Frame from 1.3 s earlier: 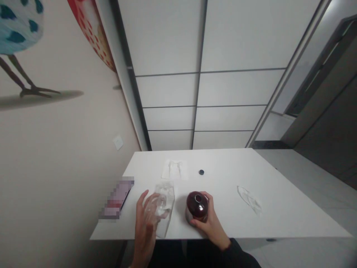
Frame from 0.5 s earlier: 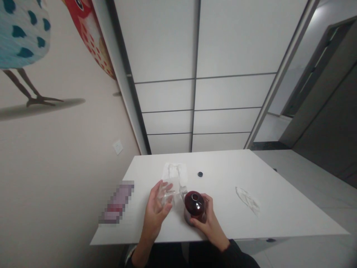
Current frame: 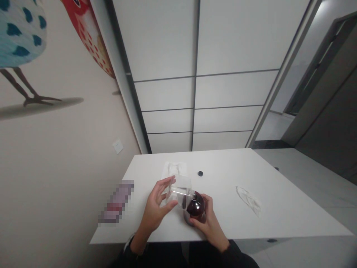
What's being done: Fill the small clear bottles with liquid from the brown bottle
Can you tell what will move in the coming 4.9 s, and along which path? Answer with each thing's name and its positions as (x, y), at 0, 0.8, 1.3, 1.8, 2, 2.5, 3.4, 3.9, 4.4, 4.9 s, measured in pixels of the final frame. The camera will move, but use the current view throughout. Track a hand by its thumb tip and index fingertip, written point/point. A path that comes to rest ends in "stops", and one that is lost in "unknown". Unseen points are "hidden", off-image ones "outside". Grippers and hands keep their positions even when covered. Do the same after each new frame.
small clear square bottle: (178, 191) (182, 189) (186, 190) (186, 190) (187, 189) (186, 188) (193, 189) (195, 188) stops
left hand: (178, 200)/(171, 180) (182, 199)/(179, 175) (184, 199)/(185, 174) (188, 200)/(191, 174) (188, 199)/(191, 173) (187, 199)/(191, 173) (192, 200)/(197, 175) (192, 199)/(199, 175) (194, 199)/(202, 176) (194, 200)/(203, 177)

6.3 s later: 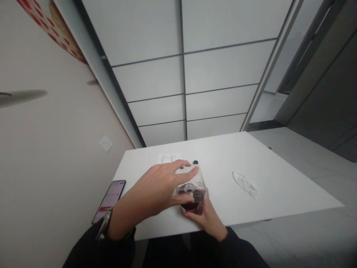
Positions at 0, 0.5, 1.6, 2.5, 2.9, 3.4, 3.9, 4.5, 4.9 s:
small clear square bottle: (191, 184) (178, 185) (173, 186) (183, 184) (188, 186) (191, 185) (194, 185) (195, 183) (187, 184)
left hand: (188, 197)/(196, 171) (179, 198)/(178, 165) (171, 195)/(169, 168) (180, 195)/(187, 165) (184, 194)/(194, 167) (190, 195)/(200, 170) (191, 197)/(203, 172) (190, 197)/(204, 173) (182, 194)/(192, 165)

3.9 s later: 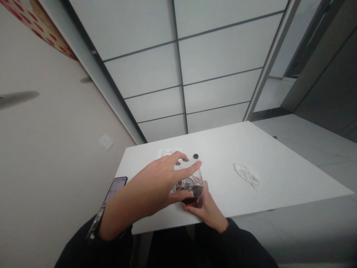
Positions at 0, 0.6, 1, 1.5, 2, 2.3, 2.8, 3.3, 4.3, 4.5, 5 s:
brown bottle: (193, 199) (194, 200) (191, 196) (190, 194) (190, 195) (190, 195) (190, 195) (190, 195) (196, 189) (202, 172) (198, 162)
small clear square bottle: (190, 179) (191, 178) (183, 179) (165, 178) (162, 162) (169, 157) (176, 172) stops
small clear square bottle: hidden hidden hidden (151, 192) (151, 192) (151, 192) (157, 178) (159, 175) stops
left hand: (187, 191)/(200, 166) (187, 192)/(201, 167) (179, 189)/(188, 160) (164, 189)/(158, 164) (160, 175)/(152, 154) (169, 173)/(159, 148) (162, 184)/(158, 161) (163, 181)/(159, 161) (163, 179)/(155, 160) stops
right hand: (183, 207)/(191, 182) (182, 207)/(189, 182) (183, 207)/(190, 182) (184, 205)/(192, 181) (187, 176)/(188, 152) (174, 163)/(173, 146) (180, 178)/(180, 163) (181, 180)/(179, 164) (190, 198)/(196, 176) (196, 180)/(202, 162) (193, 167)/(198, 153)

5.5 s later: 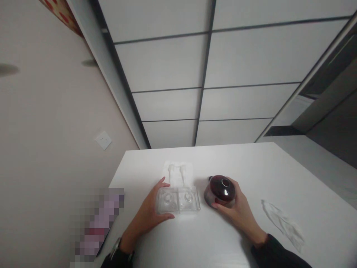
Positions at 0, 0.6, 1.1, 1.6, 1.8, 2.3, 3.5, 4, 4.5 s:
brown bottle: (220, 192) (223, 194) (221, 192) (219, 191) (218, 191) (219, 192) (238, 237) (233, 238) (233, 239)
small clear square bottle: (168, 202) (169, 202) (169, 202) (167, 200) (166, 199) (164, 203) (201, 245) (203, 243) (204, 243)
left hand: (172, 216)/(167, 183) (137, 191)/(144, 174) (155, 187)/(154, 177) (167, 197)/(165, 183) (168, 198)/(166, 185) (166, 200)/(163, 189) outside/(194, 229) outside/(195, 230) outside/(196, 231)
right hand: (212, 200)/(221, 178) (214, 200)/(223, 180) (213, 200)/(220, 177) (211, 201)/(219, 175) (210, 200)/(219, 175) (211, 201)/(218, 180) (237, 243)/(233, 212) (244, 241)/(232, 215) (251, 237)/(231, 221)

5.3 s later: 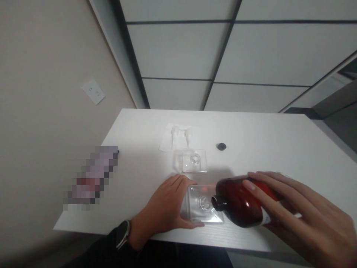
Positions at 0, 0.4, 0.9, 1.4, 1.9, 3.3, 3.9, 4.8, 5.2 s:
brown bottle: (248, 201) (249, 201) (250, 200) (251, 201) (251, 201) (252, 200) (253, 201) stops
right hand: (271, 201)/(254, 187) (266, 200)/(250, 185) (269, 201)/(251, 186) (269, 201)/(249, 186) (271, 201)/(251, 187) (274, 203)/(254, 190) (277, 204)/(255, 190) (281, 204)/(257, 192) unknown

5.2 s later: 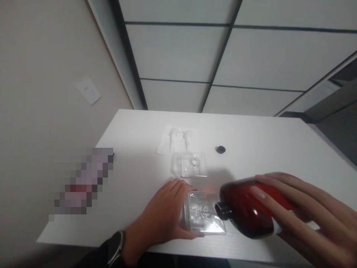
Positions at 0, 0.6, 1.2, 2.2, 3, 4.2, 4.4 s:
brown bottle: (259, 207) (260, 206) (265, 205) (272, 203) (275, 202) (277, 201) (278, 201)

